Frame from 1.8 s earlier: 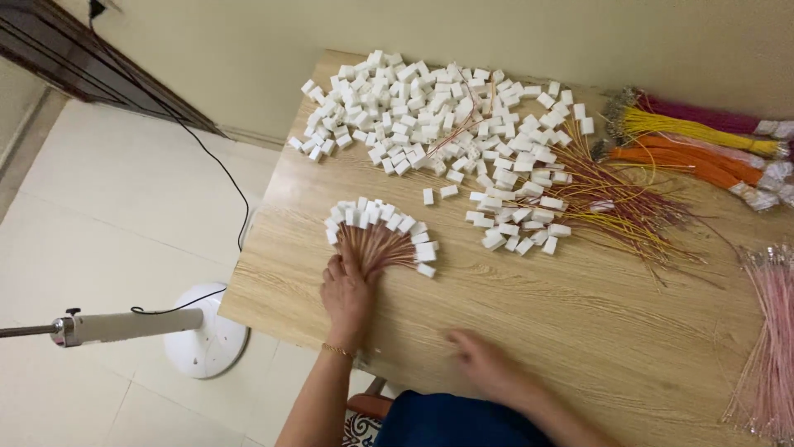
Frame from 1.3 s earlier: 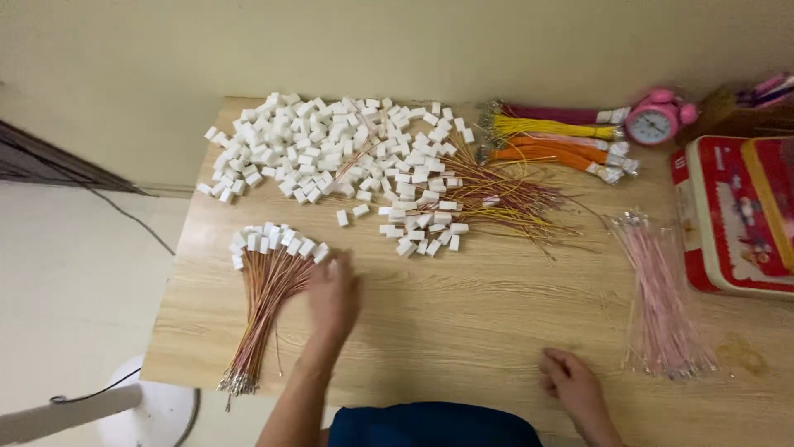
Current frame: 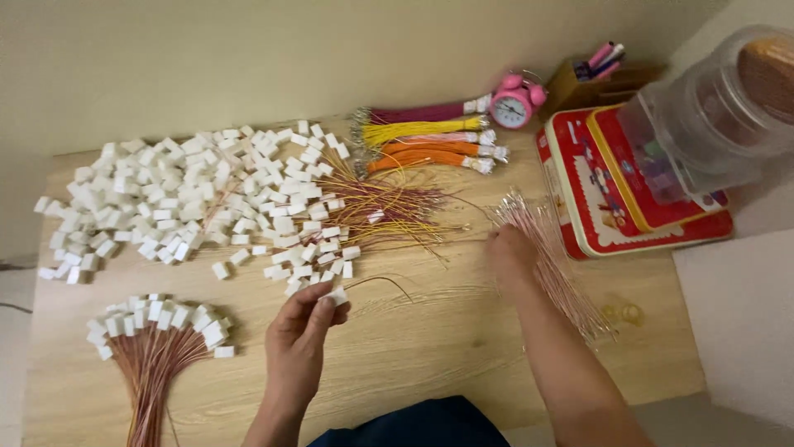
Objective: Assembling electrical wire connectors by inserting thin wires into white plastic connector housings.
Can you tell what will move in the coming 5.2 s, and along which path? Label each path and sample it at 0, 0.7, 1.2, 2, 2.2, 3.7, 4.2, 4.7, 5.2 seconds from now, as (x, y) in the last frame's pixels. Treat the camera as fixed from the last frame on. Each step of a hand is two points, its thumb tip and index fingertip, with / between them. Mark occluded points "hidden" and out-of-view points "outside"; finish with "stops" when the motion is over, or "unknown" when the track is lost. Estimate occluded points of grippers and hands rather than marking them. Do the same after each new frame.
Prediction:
white connector housing with wires: (337, 297) (352, 271) (356, 276) (347, 274) (353, 276) (357, 281) (367, 285) stops
thin pink wire: hidden (571, 207) (393, 287) (621, 211) (551, 206) (392, 294) (395, 290) (395, 294) (389, 294)
left hand: (327, 303)/(331, 288) (334, 272)/(346, 256) (333, 275)/(355, 262) (322, 273)/(345, 263) (332, 273)/(353, 262) (335, 275)/(354, 268) (345, 283)/(359, 271) (350, 283)/(361, 274) (351, 285)/(363, 276)
right hand: (492, 236)/(499, 242) (586, 220)/(579, 207) (398, 292)/(397, 279) (630, 198)/(623, 199) (557, 204)/(545, 202) (401, 295)/(403, 301) (401, 294)/(407, 302) (400, 296)/(405, 305) (393, 298)/(403, 307)

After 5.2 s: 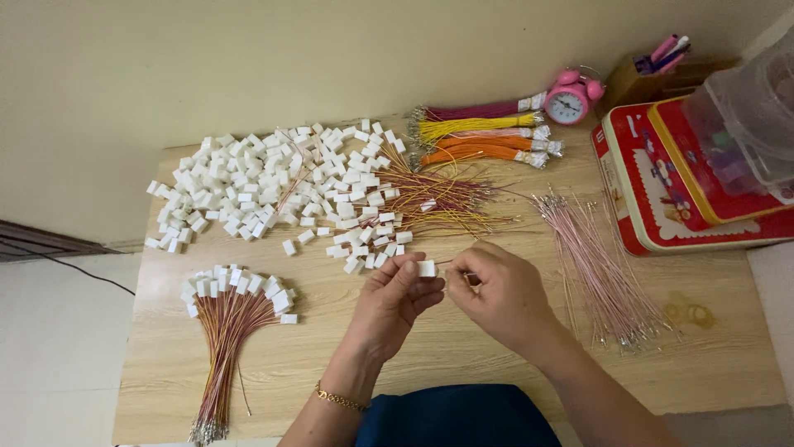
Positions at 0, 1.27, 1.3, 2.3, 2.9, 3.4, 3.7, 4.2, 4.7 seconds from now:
white connector housing with wires: (426, 268) (382, 297) (377, 303) (360, 326) (362, 331) (372, 336) (383, 335) stops
thin pink wire: (447, 271) (453, 289) (448, 293) (437, 313) (438, 320) (441, 330) (450, 335) stops
left hand: (409, 264)/(420, 258) (365, 298)/(374, 294) (359, 301)/(368, 299) (347, 327)/(352, 332) (351, 334)/(356, 339) (361, 339)/(366, 341) (372, 338)/(378, 340) (369, 339)/(375, 340) (372, 340)/(365, 337)
right hand: (450, 274)/(459, 283) (470, 330)/(467, 316) (475, 339)/(474, 334) (607, 229)/(614, 232) (564, 231)/(572, 245) (592, 244)/(600, 258) (596, 235)/(597, 238) (591, 250)/(598, 256) (585, 247)/(587, 257)

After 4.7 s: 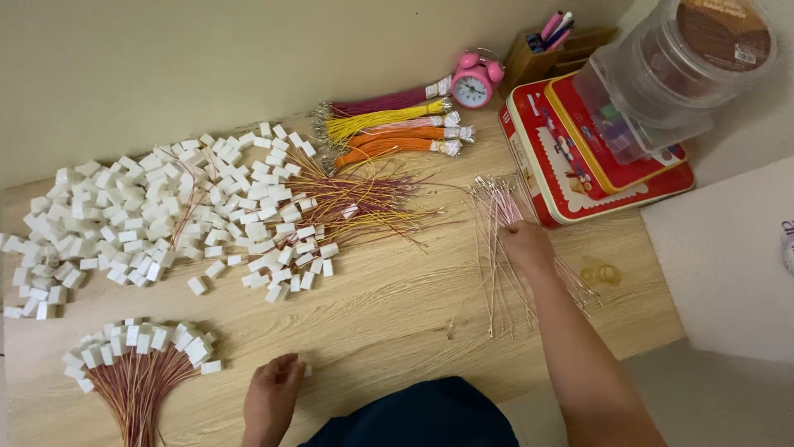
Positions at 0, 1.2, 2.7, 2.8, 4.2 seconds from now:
thin pink wire: hidden (494, 232) (463, 247) (463, 247) (454, 247)
left hand: (302, 367)/(295, 364) (491, 213)/(492, 211) (463, 233)/(464, 231) (463, 234)/(464, 232) (448, 237)/(449, 234)
right hand: (500, 231)/(504, 239) (502, 231)/(499, 232) (472, 239)/(471, 242) (474, 241)/(471, 243) (463, 245)/(459, 243)

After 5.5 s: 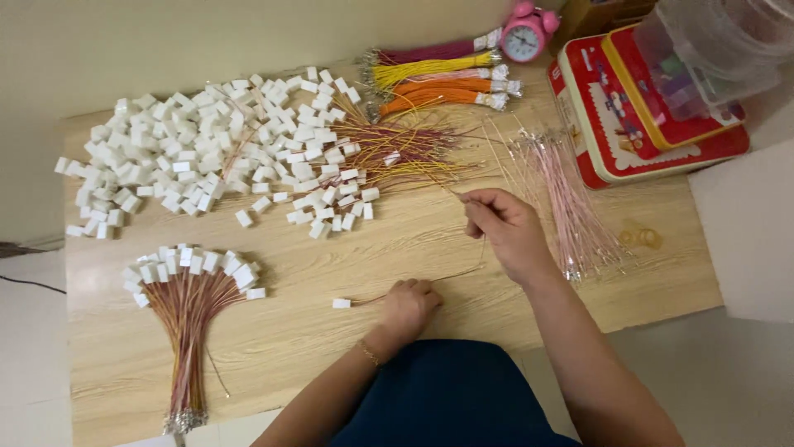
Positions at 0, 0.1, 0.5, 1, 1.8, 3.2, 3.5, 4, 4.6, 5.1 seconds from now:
white connector housing with wires: hidden hidden hidden hidden hidden (367, 232) (371, 233) (377, 239) (380, 243) (339, 280)
thin pink wire: (466, 200) (461, 199) (431, 214) (432, 224) (428, 226) (406, 236) (408, 237) (406, 244) (396, 246) (416, 271)
left hand: (440, 306)/(438, 303) (439, 301)/(434, 302) (358, 239)/(357, 228) (299, 183)/(298, 169) (276, 195)/(274, 186) (360, 228)/(372, 215) (363, 231)/(374, 218) (371, 236)/(378, 225) (373, 238)/(379, 231) (346, 283)/(343, 273)
right hand: (470, 205)/(465, 197) (463, 210)/(457, 202) (437, 216)/(433, 217) (439, 233)/(437, 229) (437, 235)/(431, 235) (410, 245)/(412, 244) (415, 241)/(419, 243) (408, 243)/(413, 246) (398, 250)/(404, 252) (437, 275)/(439, 271)

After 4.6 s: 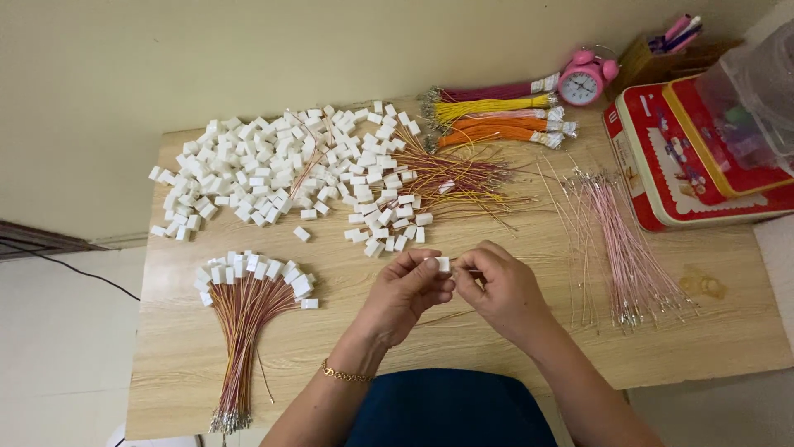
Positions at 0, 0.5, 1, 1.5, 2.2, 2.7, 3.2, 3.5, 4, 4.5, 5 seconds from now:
white connector housing with wires: (442, 263) (389, 299) (382, 303) (385, 317) (390, 311) (390, 311) (390, 311) (390, 311) (390, 311) (390, 311) hidden
white connector housing with wires: hidden hidden hidden hidden (402, 204) (407, 206) (406, 208) (407, 204) (417, 185) (395, 225) (411, 227)
thin pink wire: (457, 267) (463, 297) (463, 296) (464, 305) (464, 299) (464, 299) (464, 299) (464, 299) (464, 299) hidden hidden
thin pink wire: hidden hidden hidden hidden hidden hidden hidden (555, 171) (516, 191) (432, 234) (461, 239)
left hand: (432, 259)/(437, 253) (395, 304)/(392, 293) (384, 314)/(382, 302) (386, 324)/(379, 308) (423, 225)/(417, 218) (428, 234)/(427, 222) (430, 234)/(427, 228) (440, 227)/(440, 215) (424, 190)/(430, 177) (386, 227)/(393, 216) (406, 238)/(413, 209)
right hand: (456, 271)/(461, 274) (482, 303)/(483, 300) (518, 304)/(508, 296) (524, 317)/(537, 296) (524, 307)/(525, 293) (572, 239)/(577, 235) (540, 186)/(544, 190) (557, 173)/(560, 182) (691, 122)/(699, 121) (444, 244)/(440, 232) (464, 247)/(460, 237)

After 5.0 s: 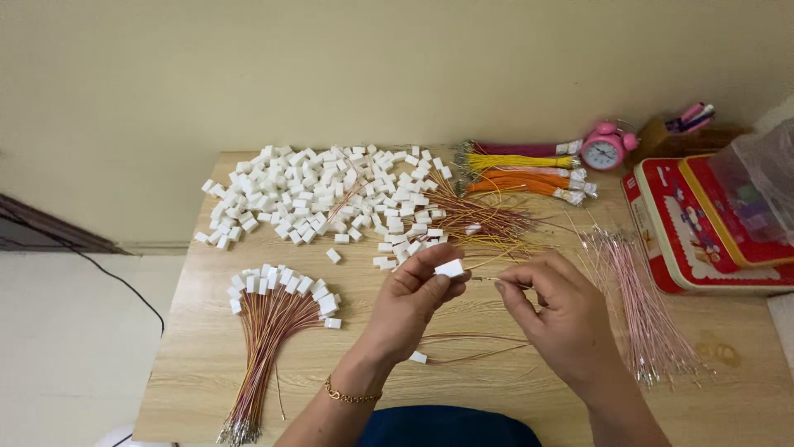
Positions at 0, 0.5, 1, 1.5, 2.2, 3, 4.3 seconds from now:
white connector housing with wires: (450, 268) (452, 274) (455, 275) (456, 283) (458, 287) stops
thin pink wire: (501, 282) (496, 283) (496, 285) (493, 289) (489, 295) stops
left hand: (446, 277)/(454, 252) (455, 289)/(460, 262) (442, 272)/(458, 260) (447, 287)/(453, 262) (452, 294)/(459, 273) stops
right hand: (503, 290)/(500, 280) (500, 293)/(499, 281) (503, 291)/(505, 285) (503, 293)/(506, 294) (493, 302)/(496, 302) (491, 307)/(495, 304) (501, 301)/(506, 300)

